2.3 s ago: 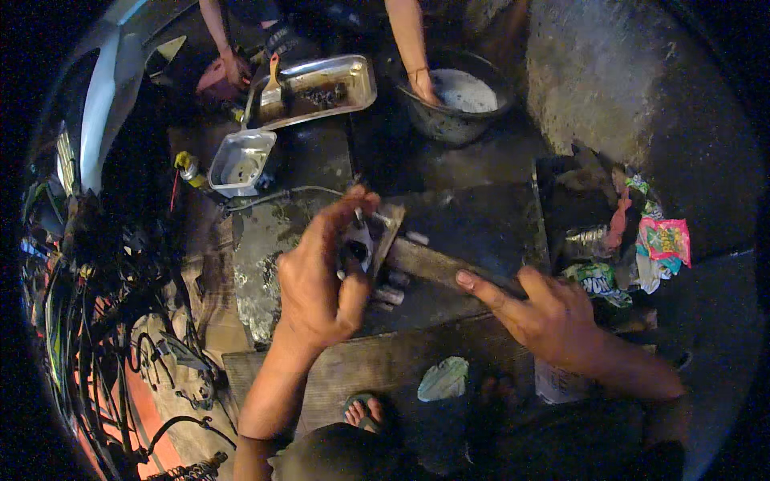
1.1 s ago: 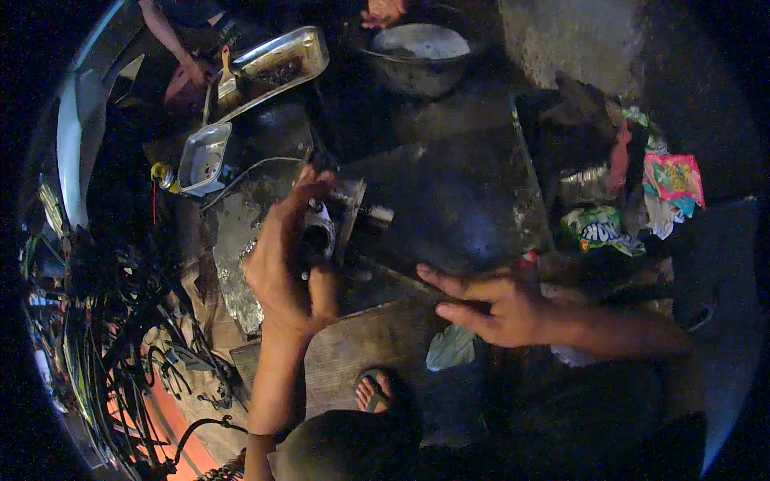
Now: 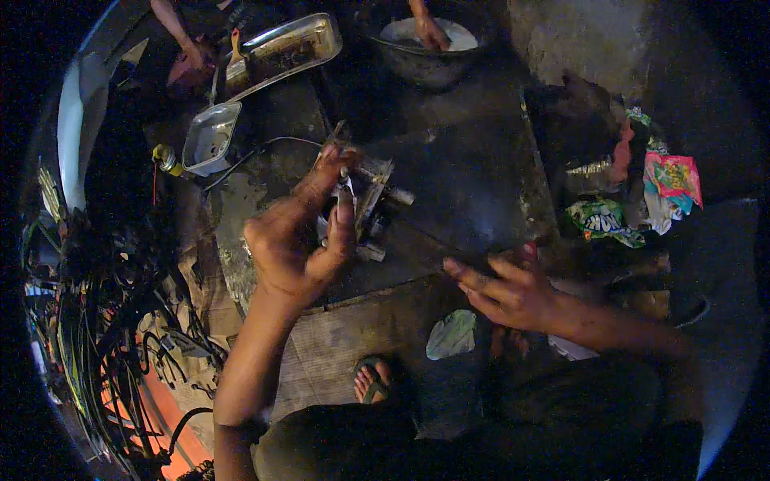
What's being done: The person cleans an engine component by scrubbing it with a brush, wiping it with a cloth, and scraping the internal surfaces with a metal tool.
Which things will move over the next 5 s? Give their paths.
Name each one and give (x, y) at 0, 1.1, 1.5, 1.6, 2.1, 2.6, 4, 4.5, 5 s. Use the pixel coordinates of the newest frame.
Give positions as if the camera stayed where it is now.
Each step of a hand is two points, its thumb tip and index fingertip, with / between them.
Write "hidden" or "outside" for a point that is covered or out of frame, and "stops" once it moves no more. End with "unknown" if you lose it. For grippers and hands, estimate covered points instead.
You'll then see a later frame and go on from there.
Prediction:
metal engine cylinder head: (360, 204) (356, 197) (352, 197) (359, 197) (353, 199) (354, 203) (334, 202) (336, 203) (353, 196)
wooden wire brush: (443, 244) (442, 225) (440, 226) (461, 225) (447, 230) (447, 232) (388, 159) (359, 179) (396, 224)
left hand: (334, 206)/(330, 161) (337, 201)/(331, 158) (324, 195)/(319, 157) (328, 196)/(325, 156) (328, 200)/(324, 158) (325, 201)/(324, 158) (377, 257)/(284, 166) (387, 251)/(288, 198) (393, 250)/(294, 196)
right hand: (465, 287)/(456, 280) (492, 253)/(454, 242) (502, 261)/(459, 243) (509, 255)/(470, 233) (488, 270)/(465, 251) (485, 270)/(451, 252) (435, 245)/(417, 170) (397, 254)/(381, 183) (425, 284)/(407, 209)

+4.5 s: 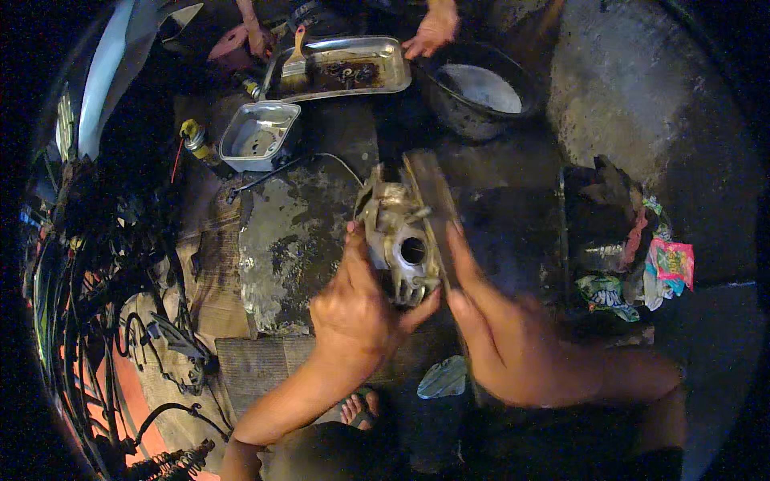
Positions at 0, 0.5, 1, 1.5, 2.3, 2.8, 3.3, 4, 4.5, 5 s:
metal engine cylinder head: (395, 240) (414, 238) (401, 239) (405, 240) (405, 239) (377, 247) (340, 268) (341, 233) (342, 233) (272, 285)
wooden wire brush: (438, 228) (471, 281) (447, 234) (453, 291) (486, 175) (482, 230) (458, 251) (496, 219) (474, 250) (470, 240)
left hand: (429, 296)/(348, 222) (436, 296)/(355, 222) (429, 300)/(348, 230) (425, 301)/(353, 229) (383, 302)/(351, 209) (362, 280)/(336, 206) (284, 266)/(277, 239) (272, 225)/(269, 224) (343, 265)/(308, 210) (291, 313)/(224, 277)
right hand: (461, 307)/(456, 237) (485, 338)/(483, 270) (462, 274)/(454, 225) (467, 342)/(462, 278) (495, 193)/(496, 149) (499, 258)/(486, 248) (481, 295)/(469, 265) (517, 251)/(505, 224) (492, 270)/(487, 243) (492, 273)/(487, 246)

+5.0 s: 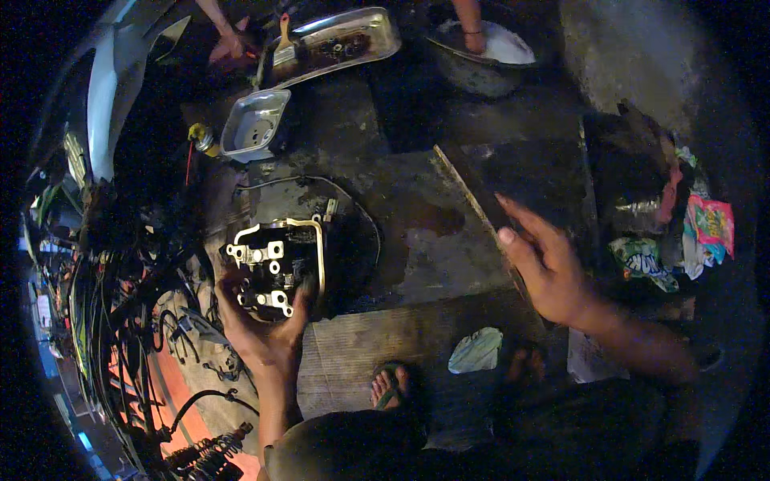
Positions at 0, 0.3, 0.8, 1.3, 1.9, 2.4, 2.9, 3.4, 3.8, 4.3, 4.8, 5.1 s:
metal engine cylinder head: (280, 267) (287, 269) (323, 262) (335, 275) (338, 267) (343, 267) (345, 266) (344, 266) (339, 271) (338, 269) (342, 274) (336, 275)
wooden wire brush: (479, 202) (476, 212) (483, 224) (418, 280) (419, 268) (451, 264) (382, 281) (452, 290) (383, 278) (420, 264) (522, 224) (475, 251)
left hand: (302, 293)/(235, 265) (287, 322)/(209, 257) (329, 317)/(259, 266) (361, 321)/(299, 241) (385, 309)/(304, 243) (382, 313)/(304, 232) (378, 310)/(314, 239) (379, 318)/(303, 236) (380, 328)/(305, 246) (381, 324)/(300, 239) (377, 335)/(297, 243) (373, 332)/(298, 245)
right hand: (505, 237)/(501, 208) (501, 254)/(499, 221) (492, 275)/(499, 221) (446, 328)/(438, 262) (449, 325)/(431, 261) (475, 325)/(441, 269) (425, 342)/(379, 296) (493, 358)/(460, 307) (435, 349)/(410, 319) (476, 325)/(449, 314) (552, 275)/(539, 219) (518, 248)/(507, 210)

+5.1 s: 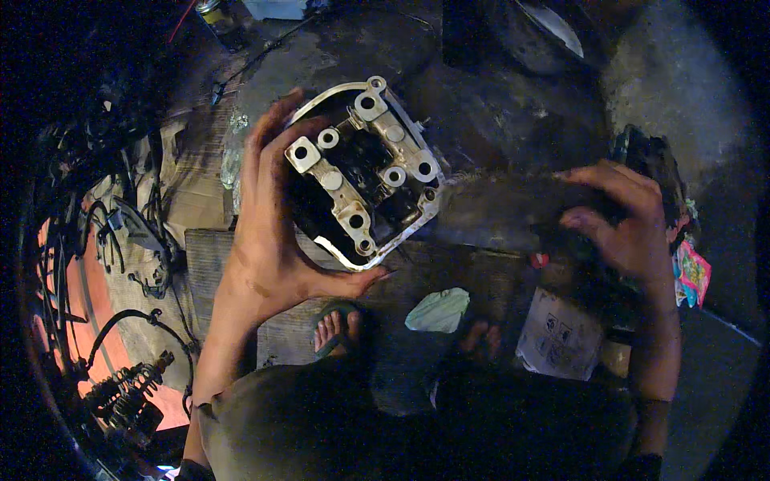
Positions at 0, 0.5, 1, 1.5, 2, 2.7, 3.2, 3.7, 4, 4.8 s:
metal engine cylinder head: (363, 172) (362, 173) (362, 175) (347, 156) (376, 143) (349, 142) (345, 142) (356, 141) (356, 149) (329, 175)
wooden wire brush: (517, 202) (448, 196) (487, 173) (522, 155) (419, 207) (408, 192) (412, 180) (419, 153) (432, 256) (476, 186)
left hand: (372, 264)/(319, 116) (364, 266)/(318, 130) (359, 267)/(318, 134) (281, 247)/(250, 86) (350, 126)/(358, 93) (345, 124)/(348, 97) (342, 124)/(342, 108) (350, 124)/(348, 106) (357, 121)/(364, 101) (316, 237)/(297, 139)
right hand: (566, 215)/(567, 174) (510, 178)/(513, 141) (526, 179)/(534, 149) (537, 223)/(516, 224) (380, 320)/(415, 213) (389, 319)/(445, 210) (404, 327)/(450, 224) (410, 297)/(442, 200) (464, 358)/(473, 258) (511, 272)/(499, 197)

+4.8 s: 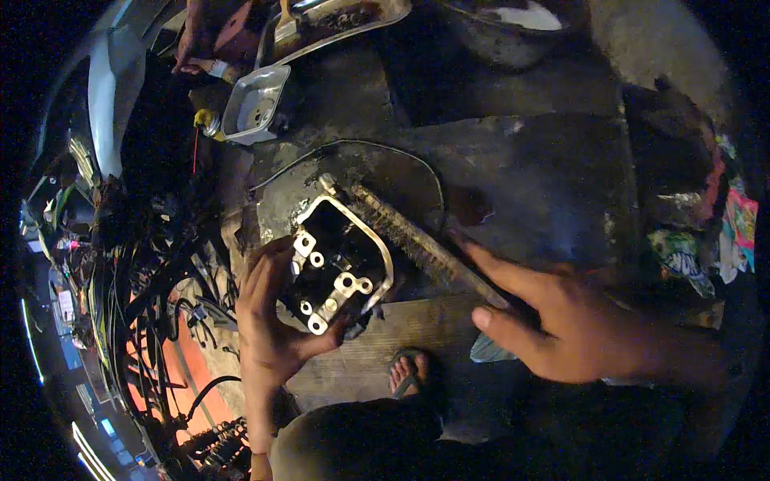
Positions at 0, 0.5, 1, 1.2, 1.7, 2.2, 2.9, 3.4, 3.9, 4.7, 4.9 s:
metal engine cylinder head: (337, 265) (331, 282) (353, 266) (363, 259) (362, 258) (363, 257) (365, 254) (367, 254) (356, 259) stops
wooden wire brush: (433, 250) (362, 256) (427, 235) (369, 272) (412, 232) (430, 220) (501, 190) (498, 205) (488, 216) (478, 243) (484, 240)
left hand: (336, 316)/(294, 255) (347, 315)/(297, 264) (368, 317)/(280, 246) (376, 322)/(290, 243) (370, 320)/(293, 245) (369, 315)/(289, 252) (356, 315)/(309, 250) (353, 322)/(321, 245) (347, 335)/(320, 251) (341, 292)/(317, 239) (343, 281)/(312, 236)
right hand: (481, 320)/(467, 247) (429, 326)/(411, 268) (479, 311)/(445, 225) (462, 343)/(414, 298) (467, 319)/(421, 256) (489, 297)/(445, 237) (538, 251)/(530, 183) (528, 270)/(522, 196) (524, 278)/(517, 204) (518, 302)/(507, 222) (521, 303)/(512, 223)

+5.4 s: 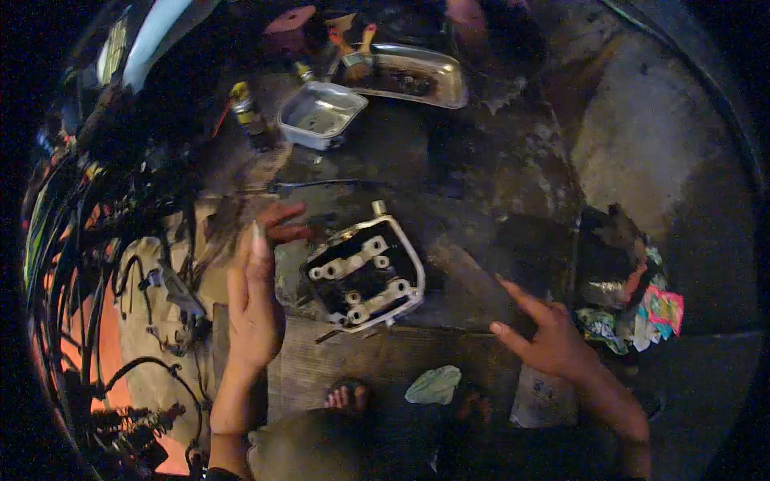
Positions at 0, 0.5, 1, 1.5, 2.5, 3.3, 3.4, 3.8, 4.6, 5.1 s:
metal engine cylinder head: (366, 274) (370, 275) (376, 259) (380, 259) (401, 270) (426, 274) (441, 273) (461, 264) (459, 279) (415, 281)
wooden wire brush: (484, 286) (494, 270) (542, 259) (456, 302) (455, 296) (542, 334) (542, 334) hidden hidden (497, 313)
left hand: (282, 239)/(303, 230) (370, 330)/(333, 245) (359, 300)/(368, 282) (392, 343)/(354, 289) (396, 318)/(425, 218) (388, 364)/(400, 201) (399, 365)/(412, 209) (438, 328)/(443, 183) (436, 332)/(443, 195) (406, 323)/(405, 194)
right hand: (497, 334)/(502, 281) (501, 312)/(511, 267) (572, 333)/(574, 266) (519, 383)/(499, 329) (497, 355)/(470, 314) (551, 330)/(544, 296) (554, 325)/(548, 292) (577, 329)/(573, 302) (538, 352)/(530, 321) (522, 356)/(493, 331)

